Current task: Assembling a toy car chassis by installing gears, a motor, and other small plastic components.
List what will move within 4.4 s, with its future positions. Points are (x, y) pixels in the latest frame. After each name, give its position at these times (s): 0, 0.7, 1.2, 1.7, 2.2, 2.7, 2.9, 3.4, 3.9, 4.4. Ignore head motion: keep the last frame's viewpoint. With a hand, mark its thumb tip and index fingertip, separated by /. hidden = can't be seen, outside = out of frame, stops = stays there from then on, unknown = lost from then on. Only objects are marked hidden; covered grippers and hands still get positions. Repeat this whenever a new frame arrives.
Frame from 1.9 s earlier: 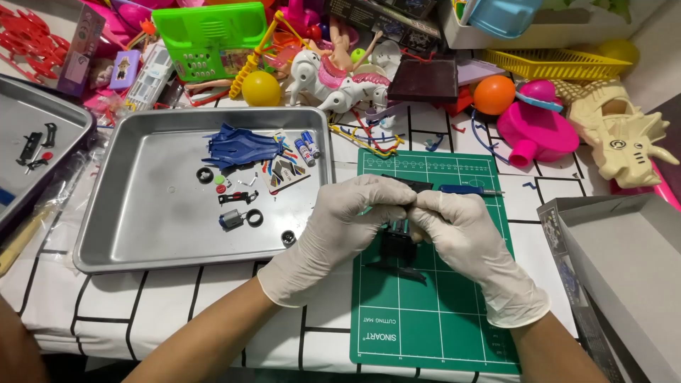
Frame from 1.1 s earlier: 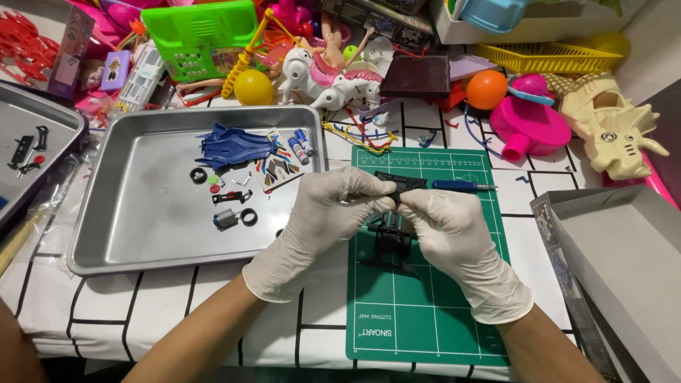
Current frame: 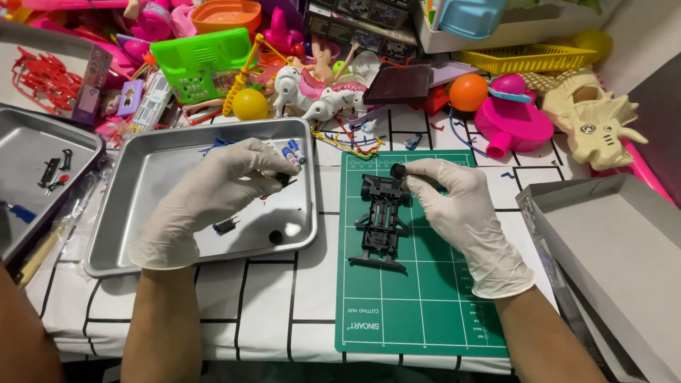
black wheel hub on metal axle: (398, 171) (381, 179) (380, 185) (381, 193) (379, 195) (382, 190) (382, 193) (380, 197) (383, 194) (381, 203)
black rubber tire: (282, 179) (358, 165) (369, 178) (374, 188) (374, 192) (377, 187) (377, 190) (375, 193) (378, 191) (376, 200)
left hand: (279, 188)/(295, 165) (360, 167)/(368, 152) (372, 181)/(379, 166) (378, 194)/(376, 174) (378, 198)/(374, 178) (382, 196)/(381, 172) (384, 204)/(383, 175) (381, 205)/(378, 180) (384, 204)/(388, 178) (379, 210)/(384, 188)
right hand: (411, 179)/(400, 171) (394, 189)/(386, 180) (381, 192)/(376, 184) (390, 192)/(382, 194) (388, 195)/(380, 198) (393, 192)/(384, 192) (392, 195)/(384, 196) (389, 198)/(382, 205) (390, 196)/(382, 202) (382, 203)/(376, 215)

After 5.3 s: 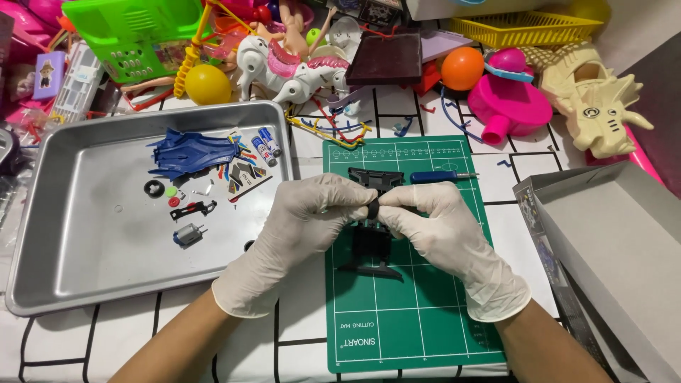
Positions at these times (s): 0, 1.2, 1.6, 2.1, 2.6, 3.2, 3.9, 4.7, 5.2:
black wheel hub on metal axle: (375, 209) (374, 202) (370, 192) (371, 200) (369, 194) (374, 188) (435, 163) stops
black rubber tire: (372, 209) (371, 202) (368, 192) (370, 200) (368, 194) (372, 188) (435, 163) stops
blue car body shell: (190, 153) (190, 153) (190, 153) (190, 153) (190, 153) (190, 153) (190, 153) (138, 147) (102, 156)
left hand: (370, 202)/(372, 191) (371, 217)/(373, 180) (367, 204)/(368, 178) (376, 213)/(373, 186) (370, 204)/(365, 178) (374, 203)/(368, 177) (197, 131)/(191, 145) (128, 155)/(134, 148) (102, 165)/(99, 157)
right hand: (379, 213)/(371, 224) (383, 212)/(375, 227) (384, 202)/(375, 199) (381, 204)/(371, 211) (387, 200)/(374, 203) (414, 184)/(409, 175) (458, 142)/(459, 134) (463, 138)/(462, 123) (452, 140)/(449, 124)

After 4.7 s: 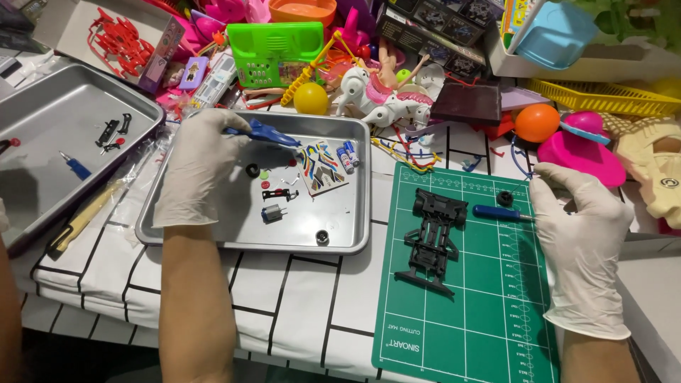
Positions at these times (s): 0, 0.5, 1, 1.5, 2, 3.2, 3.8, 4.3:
blue car body shell: (266, 133) (235, 135) (240, 140) stops
black wheel with tire: (252, 170) (252, 170) (255, 170) (252, 164) (250, 158) hidden (230, 179) (230, 179)
left hand: (250, 139)/(255, 135) (222, 145)/(221, 138) (258, 186)/(263, 167) (258, 180)/(264, 174) (241, 153)/(265, 155) (246, 190)/(253, 183) (391, 212)/(397, 219) (426, 238)/(428, 238)
right hand: (539, 178)/(540, 165) (529, 178)/(529, 164) (520, 188)/(522, 169) (517, 188)/(517, 171) (517, 189)/(518, 171) (513, 190)/(514, 172) (442, 229)/(449, 209) (424, 239)/(437, 224)

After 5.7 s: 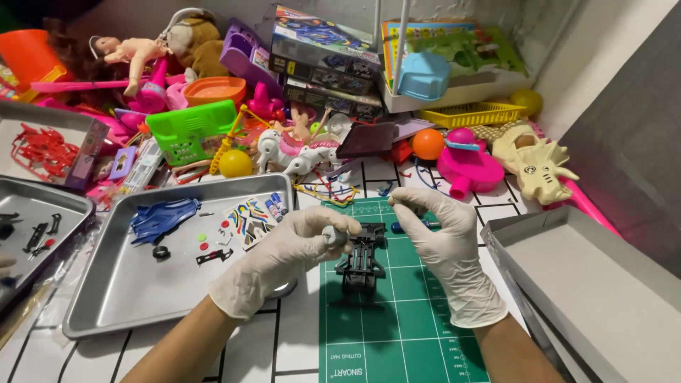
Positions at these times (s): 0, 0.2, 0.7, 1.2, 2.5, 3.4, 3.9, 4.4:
small silver motor with blue cap: (333, 235) (328, 250) (336, 239) (332, 228) (339, 238) (340, 242) stops
left hand: (339, 241)/(348, 226) (319, 262)/(339, 242) (335, 241)/(352, 236) (339, 243)/(332, 227) (341, 251)/(341, 225) (344, 256)/(337, 227) (348, 255)/(339, 231) (346, 254)/(338, 235)
right hand: (391, 207)/(388, 196) (394, 206)/(392, 195) (374, 219)/(375, 207) (365, 235)/(365, 224) (365, 242)/(364, 232) (364, 249)/(368, 233) (364, 249)/(366, 236) (365, 253)/(367, 242)

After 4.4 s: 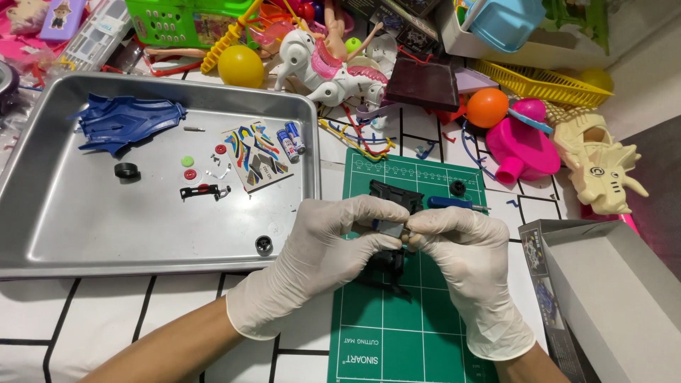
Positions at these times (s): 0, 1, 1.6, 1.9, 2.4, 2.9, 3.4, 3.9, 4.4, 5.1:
small silver motor with blue cap: (390, 228) (394, 222) (393, 222) (393, 223) (387, 221) (384, 226) (387, 219) (391, 211) (397, 232) (403, 244)
tiny white pinion gear: hidden (407, 234) (407, 238) hidden hidden hidden hidden (407, 230) (410, 244) (410, 254)
left hand: (401, 241)/(398, 215) (406, 227)/(409, 209) (407, 225)/(412, 210) (404, 225)/(410, 211) (403, 223)/(409, 210) (393, 225)/(401, 213) (395, 229)/(403, 217) (404, 220)/(405, 197) (401, 223)/(415, 224) (406, 236)/(418, 239)
right hand: (410, 235)/(417, 224) (406, 246)/(414, 233) (405, 243)/(409, 218) (400, 242)/(408, 232) (395, 236)/(401, 233) (388, 235)/(391, 238) (397, 229)/(388, 243) (404, 237)/(417, 219) (400, 255)/(417, 230) (393, 258)/(413, 245)

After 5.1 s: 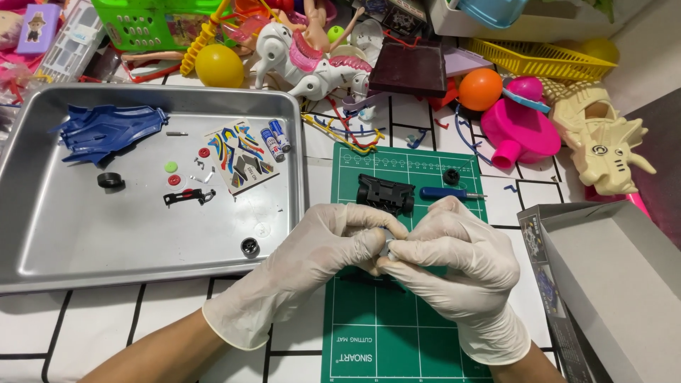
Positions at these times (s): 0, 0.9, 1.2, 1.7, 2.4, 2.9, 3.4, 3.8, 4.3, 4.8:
small silver motor with blue cap: (385, 243) (386, 243) (381, 228) (375, 222) (375, 212) (384, 206) (388, 216) (400, 212) (397, 228) (399, 235)
tiny white pinion gear: (390, 253) (393, 259) (390, 243) (384, 234) hidden hidden hidden hidden hidden hidden
left hand: (388, 233)/(403, 235) (389, 239)/(405, 240) (383, 226)/(401, 234) (381, 215)/(393, 229) (383, 215)/(391, 204) (378, 222)/(385, 179) (378, 220)/(394, 196) (399, 249)/(389, 200) (392, 245)/(388, 219) (393, 245)/(383, 223)
right hand: (374, 258)/(392, 245) (392, 269)/(401, 246) (389, 250)/(399, 217) (387, 240)/(394, 231) (389, 230)/(400, 225) (406, 219)/(410, 206) (395, 232)/(386, 196) (396, 226)/(395, 193) (390, 237)/(395, 205) (390, 238)/(397, 212)

